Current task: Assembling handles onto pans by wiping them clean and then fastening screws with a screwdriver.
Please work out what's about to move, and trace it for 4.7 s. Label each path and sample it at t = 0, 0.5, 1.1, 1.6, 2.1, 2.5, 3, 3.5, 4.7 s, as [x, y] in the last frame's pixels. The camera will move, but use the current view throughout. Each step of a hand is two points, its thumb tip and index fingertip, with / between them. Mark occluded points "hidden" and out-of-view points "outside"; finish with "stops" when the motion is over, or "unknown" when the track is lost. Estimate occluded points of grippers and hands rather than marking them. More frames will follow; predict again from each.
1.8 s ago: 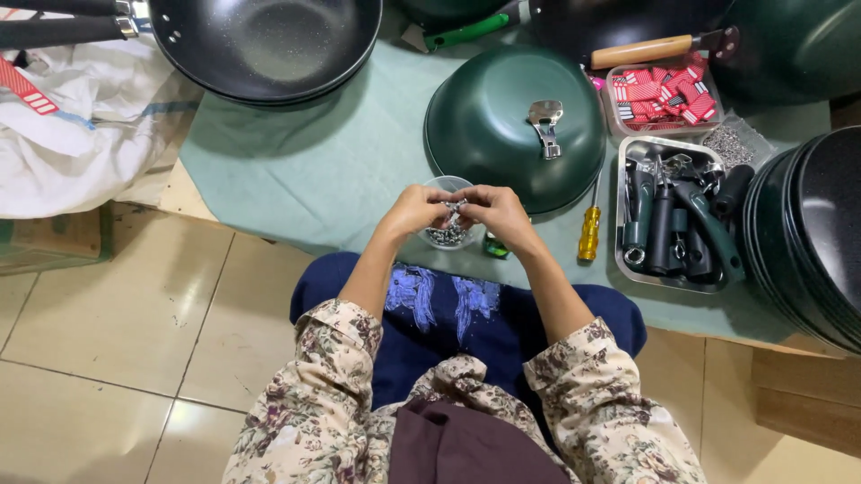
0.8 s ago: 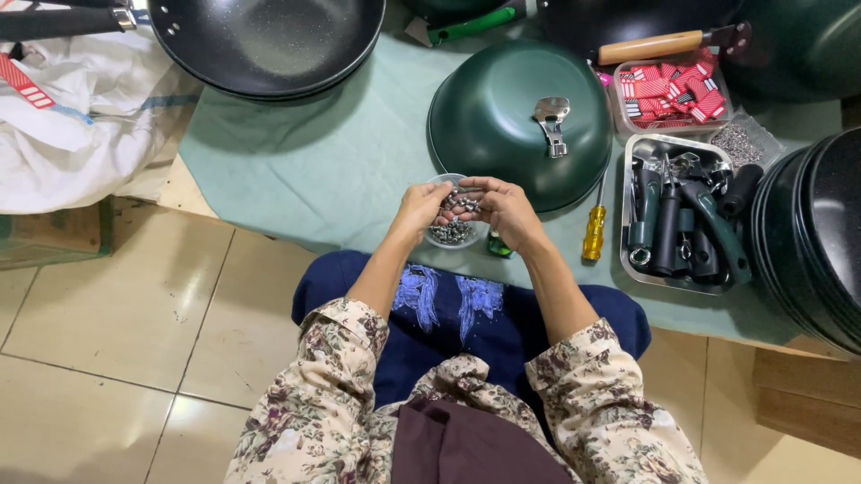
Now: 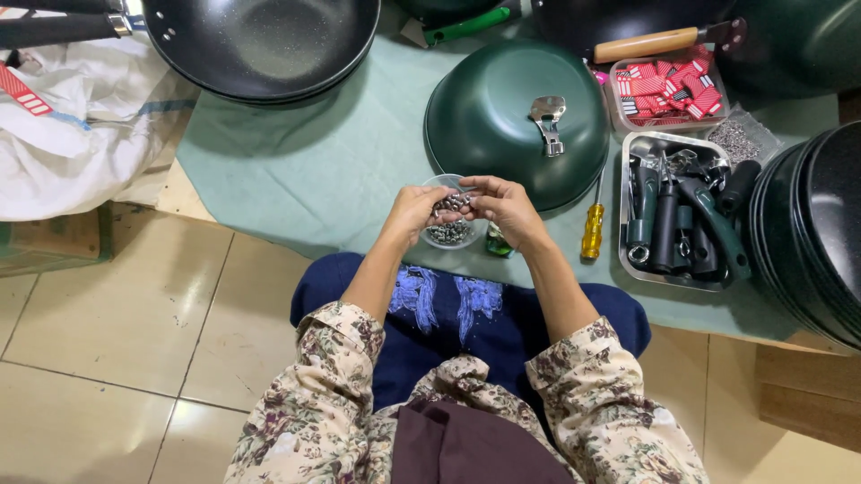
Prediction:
handful of screws and nuts: [453, 203] [452, 202] [453, 205] [451, 203] [453, 200] [452, 197] [452, 195] [451, 195] [447, 186]
left hand: [448, 189]/[454, 193] [449, 194]/[456, 192] [450, 201]/[452, 194] [449, 199]/[450, 187] [453, 197]/[452, 183] [454, 198]/[454, 184] [444, 192]/[455, 178] [444, 187]/[455, 179] [445, 178]/[447, 171]
right hand: [471, 203]/[463, 181] [467, 198]/[460, 181] [458, 203]/[456, 188] [458, 195]/[456, 185] [459, 191]/[456, 180] [458, 189]/[456, 178] [465, 183]/[461, 174] stops

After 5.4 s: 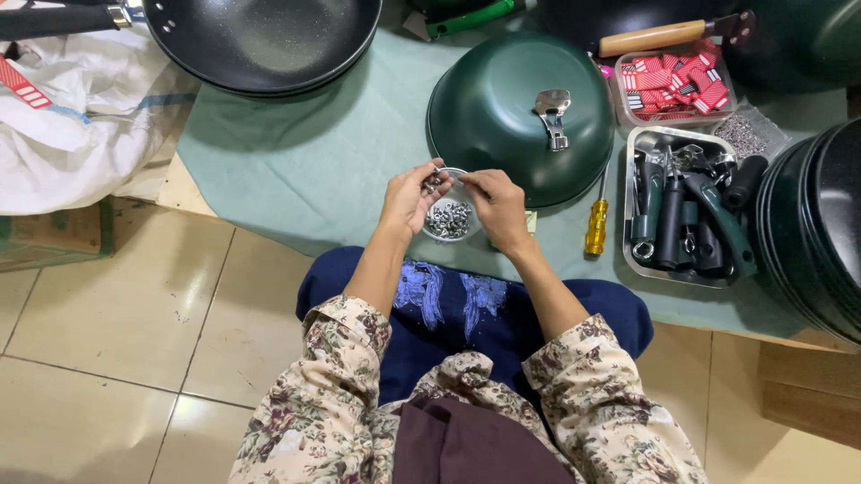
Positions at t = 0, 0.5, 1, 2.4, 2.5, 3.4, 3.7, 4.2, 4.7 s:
clear plastic cup of screws: [451, 211] [451, 211] [451, 211] [451, 211] [451, 211] [451, 211] [451, 211] [454, 222] [386, 180]
handful of screws and nuts: [432, 183] [425, 180] [424, 178] [444, 178] [445, 178] [453, 190] [457, 207] [449, 197] [393, 176]
left hand: [433, 165]/[441, 161] [424, 163]/[431, 158] [420, 162]/[425, 156] [439, 163]/[450, 154] [440, 162]/[451, 153] [452, 170]/[463, 165] [461, 179]/[469, 180] [451, 172]/[463, 172] [385, 153]/[392, 148]
right hand: [468, 184]/[459, 177] [447, 202]/[444, 204] [446, 206]/[445, 209] [435, 192]/[444, 203] [438, 190]/[445, 204] [481, 186]/[485, 186] [463, 197]/[459, 190] [471, 210]/[474, 194] [416, 180]/[422, 167]

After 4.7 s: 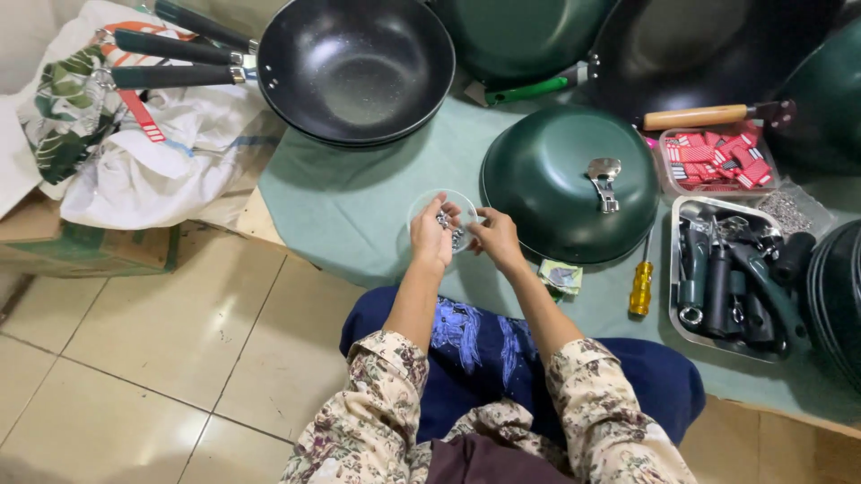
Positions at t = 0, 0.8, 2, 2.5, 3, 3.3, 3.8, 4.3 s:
green wok without handle: [569, 183] [569, 183] [569, 183] [569, 183] [569, 183] [572, 169] [587, 151] [586, 144]
metal handle bracket: [604, 180] [604, 180] [604, 180] [604, 180] [604, 180] [614, 161] [648, 156] [615, 184]
clear plastic cup of screws: [445, 223] [344, 181] stops
handful of screws and nuts: [443, 219] [403, 184] hidden [633, 275] stops
left hand: [439, 199]/[445, 195] [391, 169]/[396, 160] [593, 286]/[607, 268] [600, 276]/[619, 275] [535, 245]/[528, 248] [541, 242]/[533, 240] [562, 200]/[570, 206] [550, 181]/[568, 191]
right hand: [467, 225]/[472, 214] [432, 174]/[423, 171] [618, 257]/[620, 247] [646, 265]/[644, 256] [637, 225]/[644, 206] [604, 204]/[613, 180] [643, 189]/[636, 174] [615, 221]/[595, 212]

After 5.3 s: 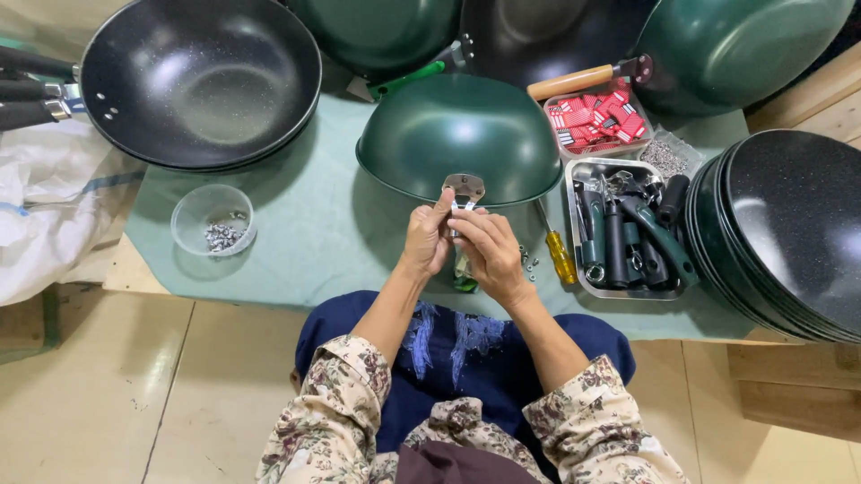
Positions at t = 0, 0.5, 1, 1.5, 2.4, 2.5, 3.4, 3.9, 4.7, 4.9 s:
metal handle bracket: [464, 195] [467, 194] [469, 192] [480, 184] [467, 198] [467, 195] [465, 195] [468, 199] [461, 200] [463, 204]
left hand: [455, 188]/[465, 211] [462, 188]/[468, 211] [464, 186]/[472, 195] [473, 177]/[467, 202] [467, 185]/[470, 200] [464, 185]/[470, 191] [461, 188]/[465, 184] [462, 190]/[470, 195] [456, 189]/[462, 199] [457, 192]/[463, 206]
right hand: [454, 236]/[448, 221] [460, 235]/[455, 218] [461, 231]/[457, 213] [472, 224]/[475, 199] [523, 205]/[519, 188] [560, 188]/[552, 182] [544, 247]/[547, 245] [543, 254]/[546, 253] [478, 194]/[480, 172] [475, 189]/[474, 172]

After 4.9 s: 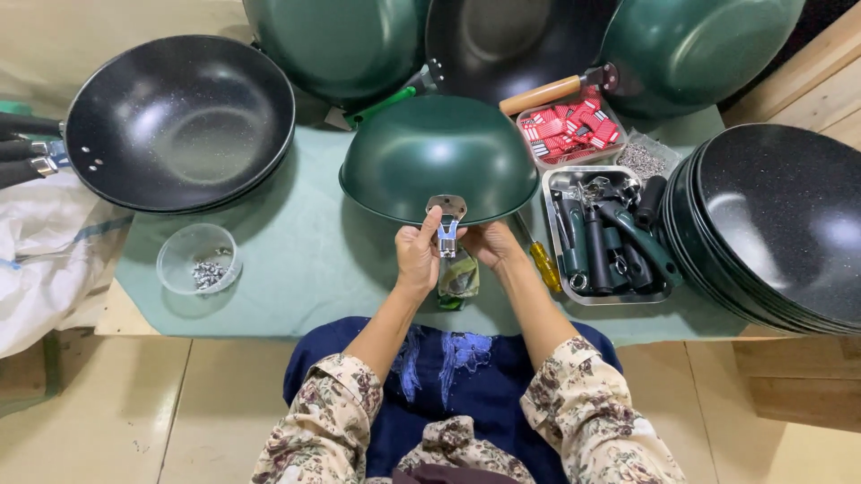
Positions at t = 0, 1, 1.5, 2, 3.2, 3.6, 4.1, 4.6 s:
right hand: [456, 206]/[455, 190] [446, 212]/[449, 210] [446, 207]/[449, 206] [442, 203]/[444, 205] [528, 240]/[525, 243] [523, 268]/[528, 263] [520, 267]/[519, 265] [520, 247]/[521, 240]

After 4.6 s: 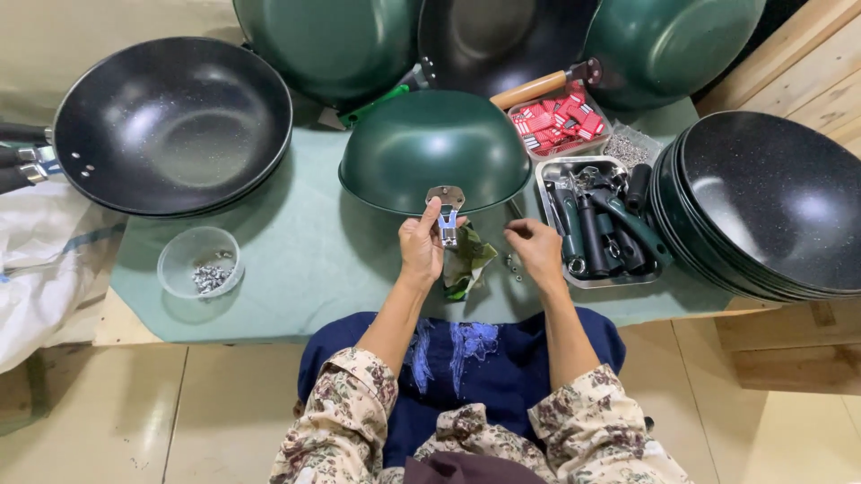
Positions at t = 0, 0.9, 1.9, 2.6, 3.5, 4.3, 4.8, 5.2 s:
metal handle bracket: [447, 212] [448, 232] stops
left hand: [437, 201]/[443, 212] [439, 219]/[444, 224] [440, 221]/[445, 229] [440, 218]/[447, 224] [441, 215]/[447, 224] [439, 212]/[445, 215] [444, 220]/[449, 225] [441, 219]/[446, 227]
right hand: [507, 233]/[508, 226] [453, 203]/[448, 199] [456, 201]/[454, 195] [455, 204]/[457, 194] [451, 206]/[460, 191] [477, 208]/[453, 192] [461, 201]/[459, 196] [458, 202]/[462, 192]

